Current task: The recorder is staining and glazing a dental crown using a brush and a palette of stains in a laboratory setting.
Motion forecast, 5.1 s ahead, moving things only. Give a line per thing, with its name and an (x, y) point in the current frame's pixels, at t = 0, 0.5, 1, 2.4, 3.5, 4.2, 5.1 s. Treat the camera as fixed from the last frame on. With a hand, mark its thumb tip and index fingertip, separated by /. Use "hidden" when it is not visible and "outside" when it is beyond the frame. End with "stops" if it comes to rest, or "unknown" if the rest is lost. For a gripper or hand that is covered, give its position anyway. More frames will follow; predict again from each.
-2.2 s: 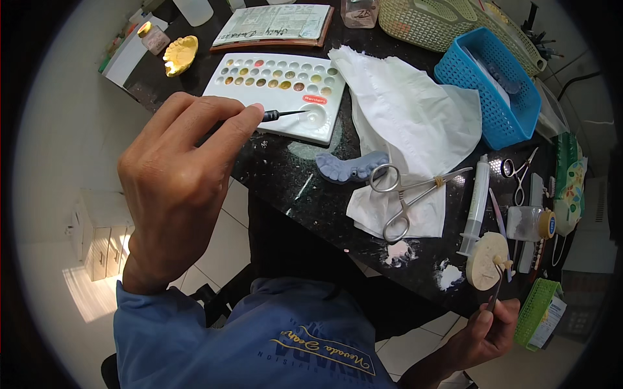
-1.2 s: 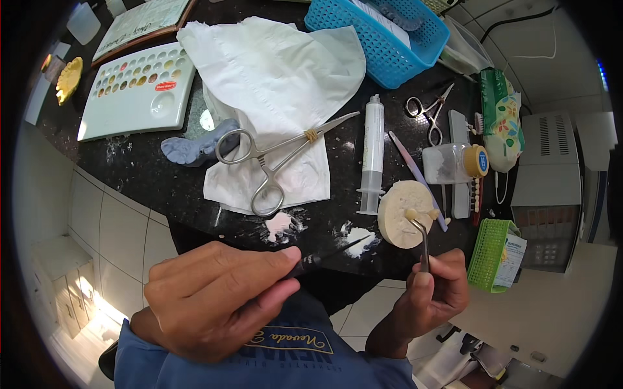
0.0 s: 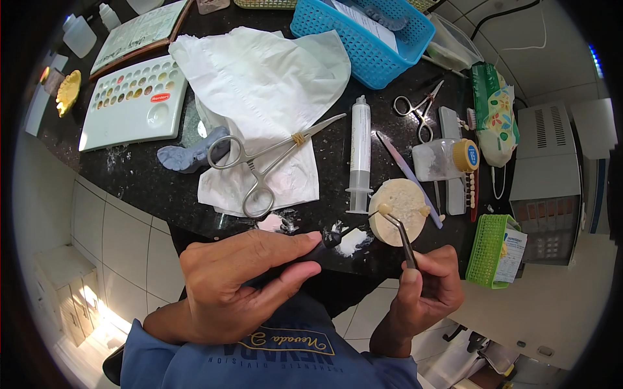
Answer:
black fine-tipped brush: (326, 241) (325, 240) (232, 68) (285, 69) (127, 29) stops
curved metal tweezers: (408, 250) (407, 248) (428, 250) (442, 255) (444, 262) (441, 259) (423, 256)
single ceramic dental crown: (384, 209) (383, 208) (414, 205) (432, 215) (436, 220) (429, 214) (394, 218)
white paste syringe: (360, 156) (360, 156) (360, 156) (360, 156) (360, 156) (357, 156) (303, 190)
left hand: (310, 268)/(310, 235) (307, 266)/(308, 236) (222, 82)/(219, 61) (253, 64)/(264, 55) (268, 175)/(290, 123) (323, 150)/(372, 140) (271, 200)/(298, 156)
right hand: (402, 269)/(412, 254) (401, 268)/(412, 254) (423, 267)/(428, 255) (436, 274)/(441, 265) (443, 279)/(443, 267) (439, 273)/(444, 264) (424, 270)/(426, 259)

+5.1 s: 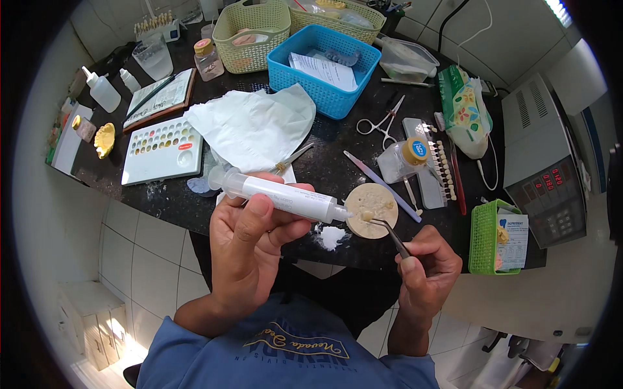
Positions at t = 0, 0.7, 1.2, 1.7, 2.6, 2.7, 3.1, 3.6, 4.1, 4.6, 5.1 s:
curved metal tweezers: (399, 245) (395, 248) (394, 249) (394, 252) (438, 238) (438, 240) (451, 240) (450, 256) (450, 251) stops
single ceramic dental crown: (367, 216) (362, 221) (359, 224) (360, 226) (412, 209) (411, 211) (425, 214) (415, 228) (412, 224) stops
white paste syringe: (280, 195) (284, 204) (284, 206) (281, 209) (310, 190) (317, 190) (317, 159) stops
left hand: (252, 195)/(274, 174) (257, 199)/(278, 177) (259, 200)/(278, 181) (259, 213)/(274, 188) (287, 196)/(308, 166) (286, 190)/(314, 161) (307, 192)/(337, 160) (407, 302)/(434, 271) (412, 306)/(439, 271) (408, 317)/(435, 270) (411, 330)/(434, 267)
right hand: (403, 258)/(403, 247) (400, 260)/(398, 248) (397, 261)/(396, 249) (397, 262)/(397, 250) (442, 253)/(441, 242) (443, 252)/(442, 242) (458, 255)/(455, 245) (459, 273)/(459, 260) stops

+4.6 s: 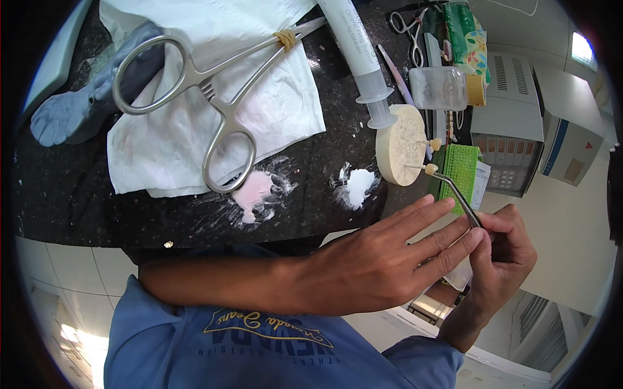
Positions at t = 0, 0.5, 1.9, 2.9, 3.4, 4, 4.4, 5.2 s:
curved metal tweezers: (466, 206) (468, 205) (472, 202) (478, 202) (504, 226) (451, 261) (467, 205) (477, 190)
round beige firing tray: (401, 145) (401, 145) (401, 145) (401, 145) (401, 145) (401, 145) (401, 145) (369, 130)
left hand: (431, 277)/(470, 232) (440, 293)/(472, 231) (398, 254)/(405, 223) (379, 234)/(385, 209) (367, 244)/(387, 200) (373, 248)/(401, 241) (409, 195)/(459, 104) (336, 169)/(406, 72)
right hand: (474, 231)/(478, 214) (476, 231)/(481, 215) (487, 235)/(491, 210) (498, 233)/(503, 202) (509, 246)/(515, 230) (451, 264)/(443, 256) (465, 204)/(466, 197) (473, 191)/(494, 188)

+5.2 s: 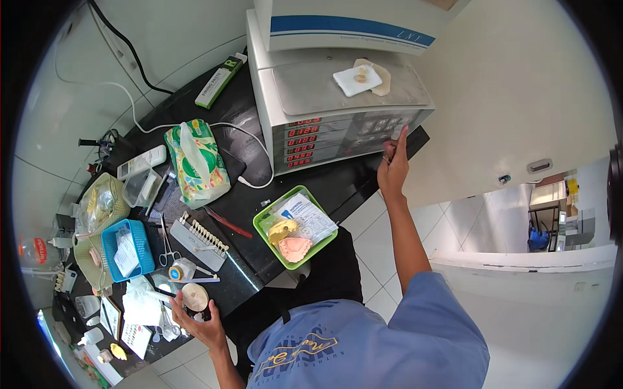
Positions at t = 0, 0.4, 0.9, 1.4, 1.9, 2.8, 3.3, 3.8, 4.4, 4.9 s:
curved metal tweezers: (391, 152) (395, 152) (416, 173) (432, 201) (433, 225) (409, 212) (403, 201) (332, 186) (338, 184) (343, 182)
round beige firing tray: (195, 297) (195, 297) (196, 314) (192, 270) (240, 149) (306, 90) stops
left hand: (208, 305)/(170, 298) (208, 305)/(171, 298) (212, 321)/(169, 313) (216, 284)/(156, 257) (255, 177)/(204, 111) (316, 119)/(280, 62) (317, 119)/(281, 64) (338, 122)/(336, 105) (354, 97)/(351, 89) (361, 91)/(357, 74)
right hand: (391, 154)/(407, 128) (396, 156)/(407, 124) (410, 173)/(411, 153) (422, 196)/(420, 199) (429, 223)/(431, 230) (416, 216)/(407, 209) (408, 203)/(400, 195) (348, 191)/(343, 183) (339, 192)/(334, 185) (390, 93)/(390, 84)

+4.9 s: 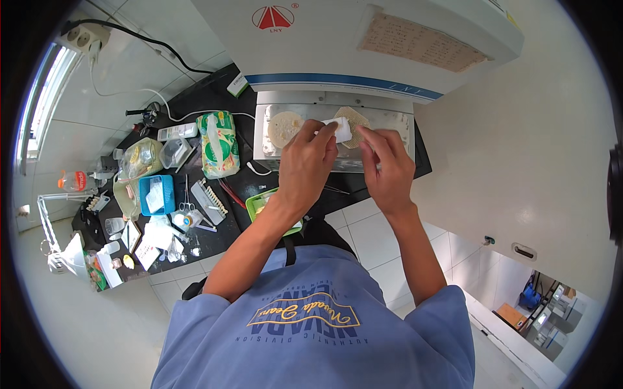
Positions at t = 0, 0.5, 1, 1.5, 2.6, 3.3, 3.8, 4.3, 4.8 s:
small ceramic dental bridge: hidden (292, 172) (276, 191) (263, 248) hidden hidden hidden hidden hidden
left hand: (332, 142)/(334, 125) (285, 176)/(291, 159) (269, 198)/(274, 174) (267, 257)/(261, 241) (273, 256)/(274, 250) (271, 239)/(271, 234) (264, 237)/(264, 231) (174, 229)/(176, 222) (151, 197)/(151, 194)
right hand: (360, 148)/(362, 141) (347, 130)/(344, 124) (346, 146)/(344, 140) (315, 212)/(311, 213) (271, 250)/(281, 257) (271, 233)/(275, 239) (267, 225)/(268, 235) (280, 216)/(273, 212) (247, 205)/(249, 205)

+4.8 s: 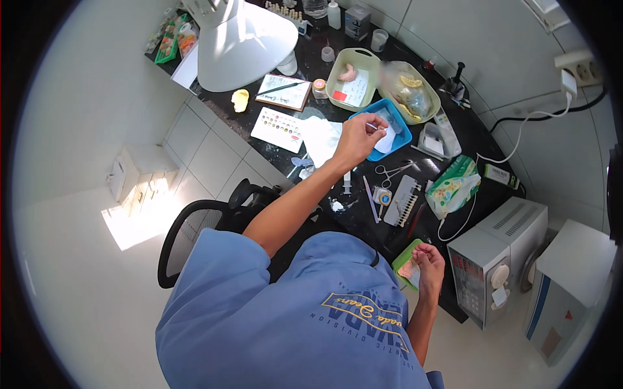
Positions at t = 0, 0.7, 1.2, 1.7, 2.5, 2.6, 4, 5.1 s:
yellow dental arch model: (239, 99) (239, 99) (238, 101) (236, 103) (351, 94) (351, 93) (347, 85) hidden
left hand: (382, 131)/(382, 127) (236, 112)/(235, 115) (233, 104)/(230, 111) (231, 105)/(228, 113) (351, 80)/(348, 75) (354, 78)/(351, 73) (354, 141)/(353, 138) (334, 86)/(333, 85)
right hand: (422, 247)/(419, 245) (406, 194)/(399, 193) (411, 206)/(404, 204) (405, 216)/(398, 213) (413, 240)/(408, 235) (412, 240)/(408, 235) (415, 89)/(416, 83) (427, 248)/(426, 245)

